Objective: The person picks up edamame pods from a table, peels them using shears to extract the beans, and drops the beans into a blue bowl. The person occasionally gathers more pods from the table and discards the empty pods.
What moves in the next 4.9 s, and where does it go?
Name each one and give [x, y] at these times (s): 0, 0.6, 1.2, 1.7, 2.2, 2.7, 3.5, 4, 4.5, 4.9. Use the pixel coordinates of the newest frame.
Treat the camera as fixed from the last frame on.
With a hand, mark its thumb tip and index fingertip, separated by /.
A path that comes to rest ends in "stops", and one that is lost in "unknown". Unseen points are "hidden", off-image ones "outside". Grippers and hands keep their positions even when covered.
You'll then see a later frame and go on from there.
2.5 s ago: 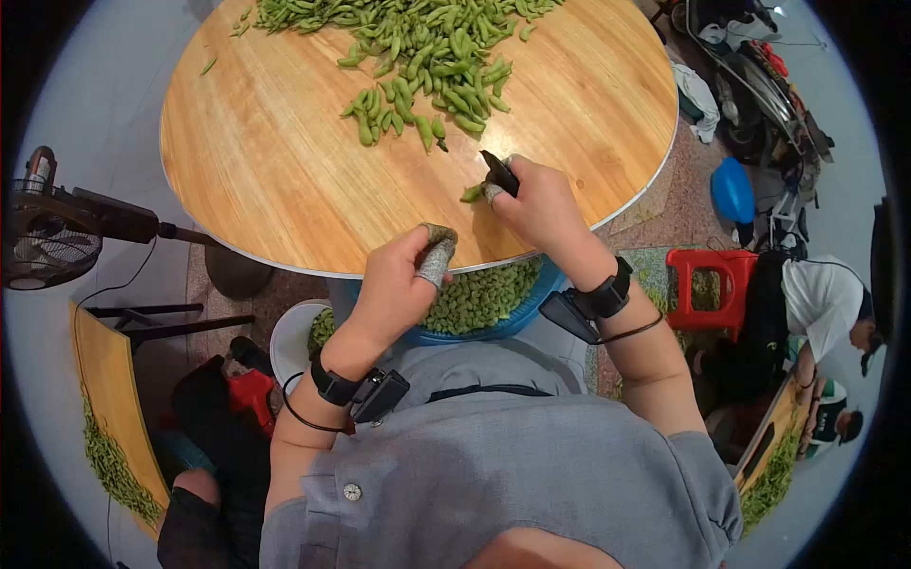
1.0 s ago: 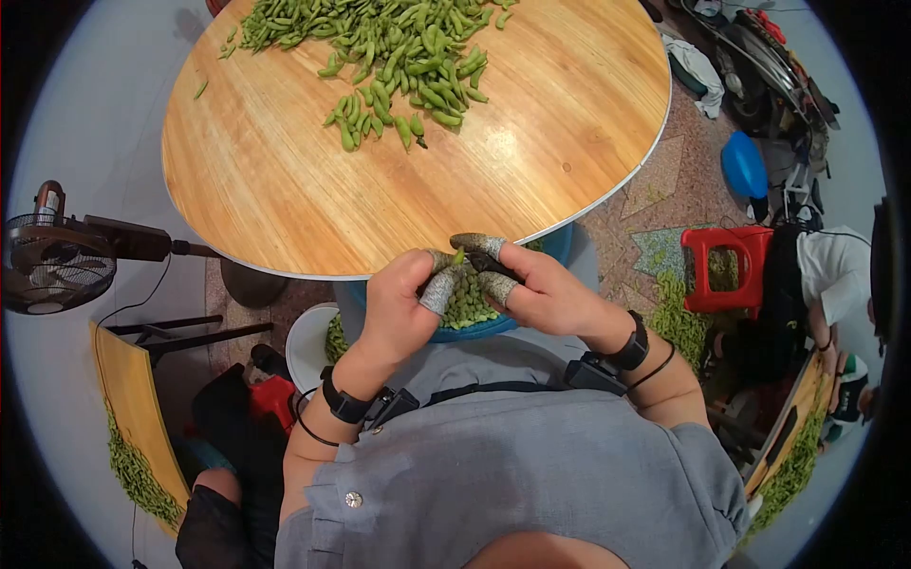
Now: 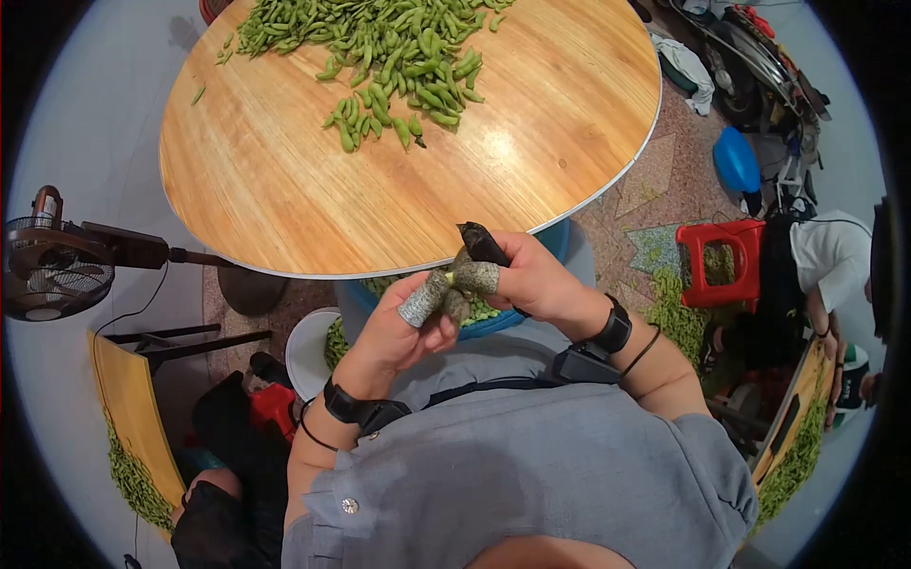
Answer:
small black shears: [481, 243] [473, 290] [478, 283] [427, 143] [407, 172] [450, 250] [458, 254] [497, 273] [480, 291] [454, 125]
green edamame pod: [450, 279] [448, 299] [455, 300] [327, 341] hidden hidden hidden hidden hidden hidden
green edamame pod: [401, 132] [401, 132] [401, 132] [401, 132] [401, 232] [421, 237] [437, 252] [451, 271] [442, 299] hidden
green edamame pod: [444, 118] [444, 118] [444, 118] [444, 118] [444, 118] [444, 118] [444, 118] [444, 118] [444, 118] [442, 140]
left hand: [438, 279]/[455, 290] [442, 288]/[455, 283] [447, 292]/[454, 292] [329, 350]/[317, 347] [386, 266]/[392, 252] [419, 262]/[428, 267] [433, 277]/[442, 274] [437, 292]/[450, 292] [419, 323]/[424, 315] [319, 371]/[319, 355]
right hand: [465, 269]/[462, 277] [457, 303]/[451, 283] [466, 304]/[469, 282] [425, 159]/[440, 146] [379, 211]/[397, 190] [461, 273]/[429, 243] [466, 269]/[430, 255] [485, 293]/[460, 274] [494, 305]/[489, 284] [454, 143]/[463, 134]

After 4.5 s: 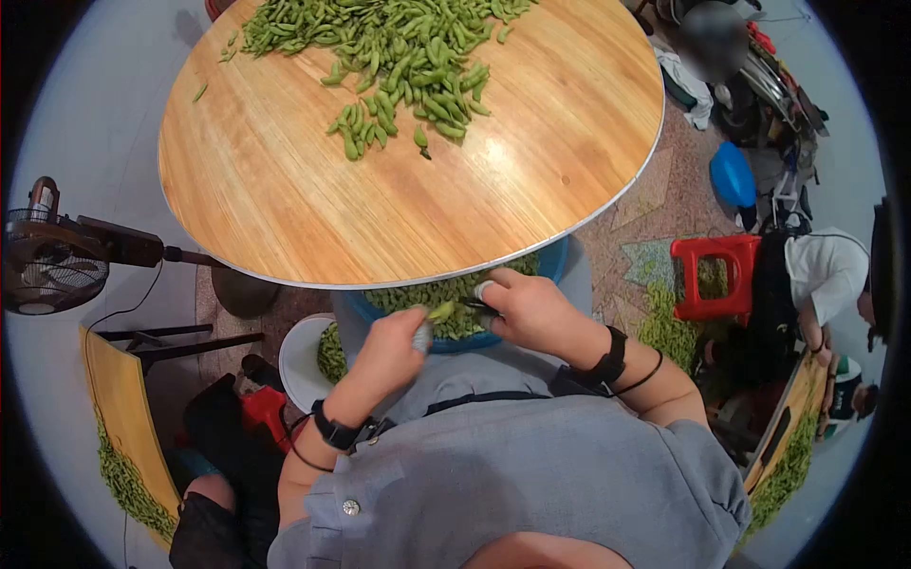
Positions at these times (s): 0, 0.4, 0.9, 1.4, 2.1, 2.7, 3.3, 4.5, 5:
small black shears: [481, 306] [461, 139] [480, 175] [473, 248] [481, 266] [510, 274] [481, 307] [485, 237] [420, 182]
green edamame pod: [450, 131] [447, 153] [443, 185] [440, 236] [453, 263] [473, 296] [448, 309] hidden hidden
small dark pod scrap: [426, 154] [426, 154] [426, 154] [426, 154] [426, 154] [426, 154] [426, 154] [426, 154] [402, 197]
left hand: [419, 336]/[424, 327] [316, 379]/[316, 363] [425, 270]/[431, 249] [436, 259]/[448, 250] [454, 277]/[455, 273] [463, 318]/[473, 304] [437, 320]/[444, 327] [351, 340]/[344, 334] [366, 324]/[370, 308]
right hand: [494, 320]/[491, 299] [460, 157]/[469, 148] [468, 202]/[472, 189] [481, 272]/[452, 233] [498, 295]/[449, 262] [496, 299]/[474, 286] [483, 318]/[489, 301] [479, 260]/[481, 241] [416, 206]/[431, 195]

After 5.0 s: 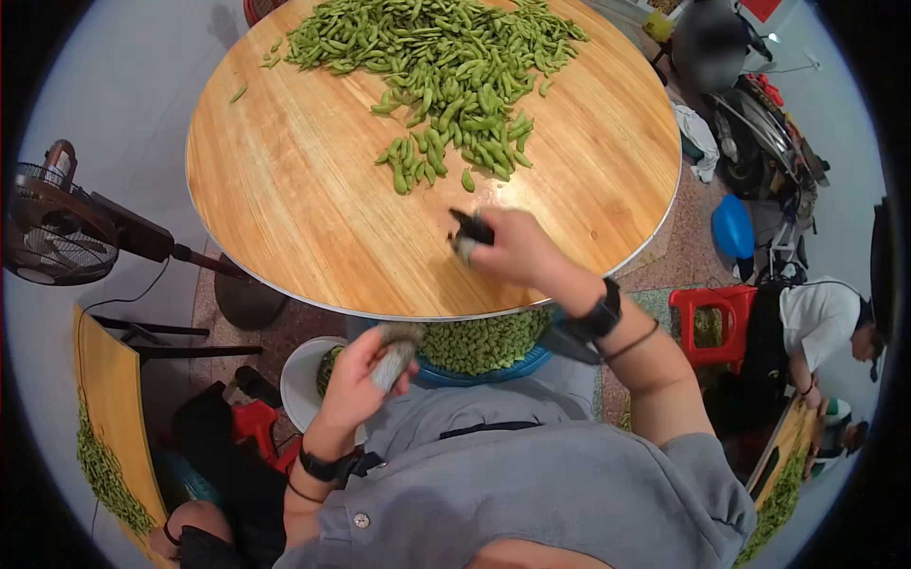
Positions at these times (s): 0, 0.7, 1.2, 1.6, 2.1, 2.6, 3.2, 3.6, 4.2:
small black shears: [473, 226] [470, 171] [518, 292] [517, 297] [513, 324] [513, 324] [507, 320] [510, 321] [518, 322]
short green edamame pod: [468, 181] [478, 255] [484, 314] [479, 322] [475, 310] [474, 315] [474, 319] [469, 309] [492, 362]
left hand: [410, 355]/[412, 340] [308, 402]/[301, 390] [470, 340]/[473, 316] [477, 328]/[480, 327] [472, 328]/[483, 324] [473, 333]/[480, 332] [477, 328]/[473, 319] [471, 323]/[473, 316] [491, 349]/[503, 347]
right hand: [468, 248]/[481, 239] [472, 181]/[488, 174] [517, 328]/[517, 313] [520, 332]/[520, 318] [519, 341]/[491, 313] [520, 342]/[482, 309] [513, 336]/[483, 316] [518, 340]/[490, 321] [508, 352]/[496, 333]

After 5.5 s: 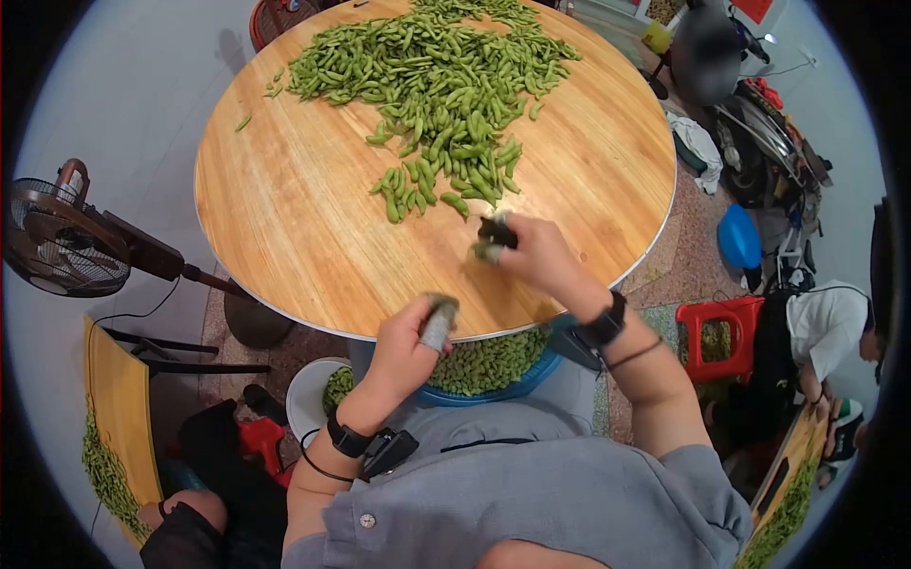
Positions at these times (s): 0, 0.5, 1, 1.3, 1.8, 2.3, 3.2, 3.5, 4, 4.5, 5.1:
small black shears: [497, 232] [512, 317] [504, 327] [497, 333] [501, 332] [497, 346] [453, 221] [498, 276] [503, 322] [499, 326] [507, 332]
green edamame pod: [474, 253] [471, 306] [473, 317] [470, 332] [469, 321] [483, 369] hidden hidden hidden hidden hidden
green edamame pod: [455, 203] [455, 203] [455, 203] [455, 203] [455, 203] [455, 203] [468, 280] [473, 306] [473, 309] [475, 323] [481, 329]
left hand: [453, 319]/[458, 311] [466, 316]/[473, 320] [470, 333]/[466, 328] [460, 348]/[465, 349] [466, 329]/[472, 342] [472, 384]/[477, 384] [420, 339]/[422, 321] [471, 321]/[480, 314] [467, 332]/[475, 321] [464, 335]/[464, 330] [469, 348]/[462, 336]
right hand: [493, 249]/[503, 237] [503, 333]/[486, 302] [500, 339]/[476, 304] [500, 350]/[466, 329] [500, 345]/[475, 323] [503, 366]/[509, 349] [458, 234]/[467, 228] [485, 298]/[481, 285] [503, 337]/[480, 302] [504, 341]/[472, 319] [512, 347]/[480, 325]

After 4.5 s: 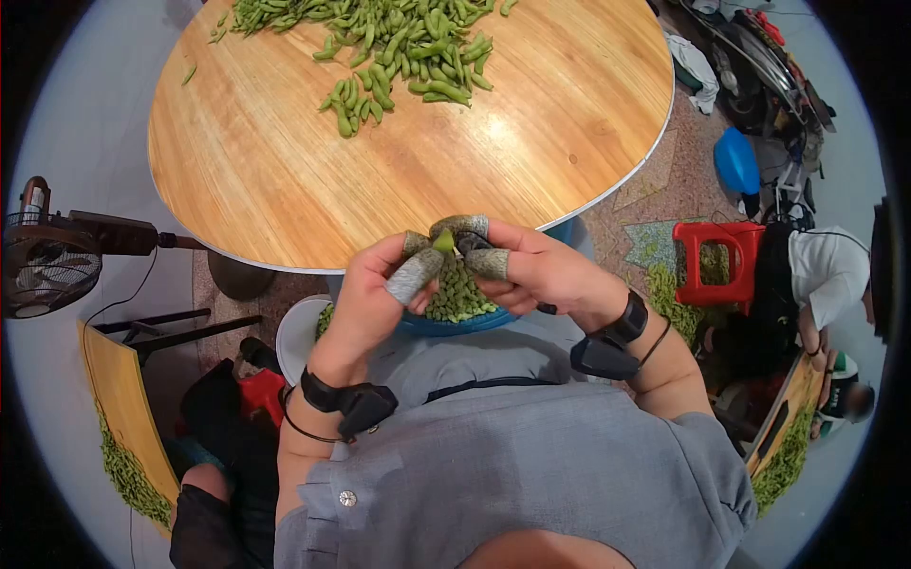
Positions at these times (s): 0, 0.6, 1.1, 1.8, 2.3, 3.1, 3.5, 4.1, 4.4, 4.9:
small black shears: [473, 243] [483, 251] [489, 240] [482, 267] [497, 280] [489, 282] [453, 109] [475, 181] [472, 234] [461, 235]
green edamame pod: [444, 242] [453, 248] [450, 225] [462, 281] [459, 305] [453, 305] hidden hidden hidden hidden
green edamame pod: hidden hidden hidden hidden hidden hidden hidden [434, 202] [433, 213] [435, 232]
left hand: [431, 257]/[432, 251] [441, 272]/[431, 259] [450, 261]/[457, 250] [445, 297]/[457, 302] [442, 326]/[447, 329] [437, 310]/[439, 318] [316, 360]/[298, 353] [436, 243]/[451, 232] [433, 251]/[446, 242] [425, 257]/[424, 248]
right hand: [481, 261]/[440, 237] [489, 269]/[449, 244] [498, 260]/[464, 238] [477, 271]/[479, 258] [489, 297]/[499, 281] [481, 298]/[485, 279] [450, 122]/[463, 116] [456, 205]/[446, 189] [481, 258]/[448, 219] [462, 258]/[430, 224]

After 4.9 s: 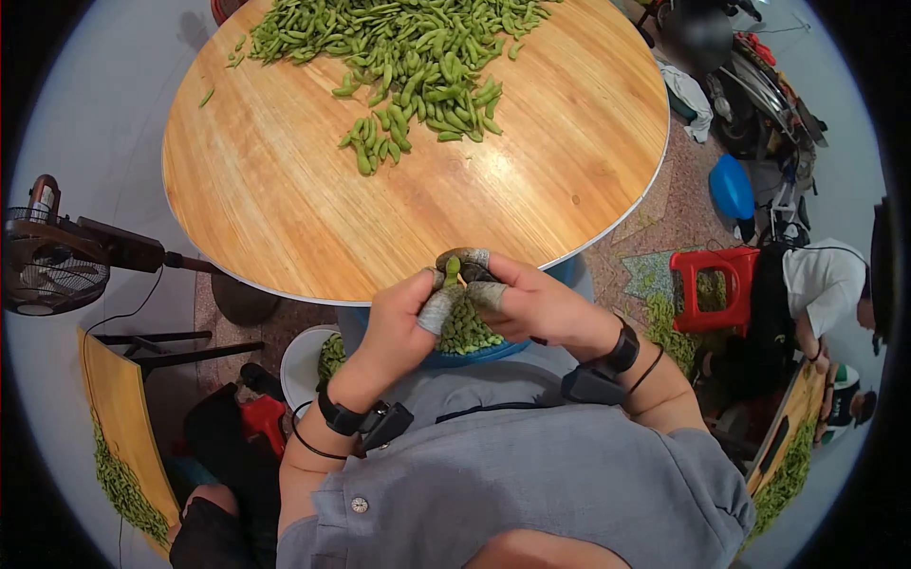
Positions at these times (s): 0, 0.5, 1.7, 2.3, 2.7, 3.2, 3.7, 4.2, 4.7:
small black shears: [477, 272] [481, 284] [488, 304] [500, 316] [500, 115] [488, 256] [464, 293] [480, 294] [487, 298]
green edamame pod: [453, 269] [456, 280] [462, 331] [427, 328] hidden hidden hidden hidden hidden
green edamame pod: hidden hidden hidden hidden hidden [444, 269] [437, 283] [450, 295] [463, 304]
left hand: [444, 291]/[442, 283] [438, 300]/[432, 292] [454, 337]/[448, 333] [414, 342]/[411, 334] [319, 396]/[305, 393] [441, 298]/[455, 284] [431, 304]/[440, 304] [440, 318]/[435, 302] [464, 319]/[449, 309]
right hand: [478, 293]/[448, 261] [488, 307]/[454, 286] [482, 322]/[485, 304] [497, 327]/[502, 311] [496, 131]/[510, 126] [467, 279]/[469, 259] [479, 315]/[454, 282] [479, 312]/[445, 275] [489, 315]/[460, 301]

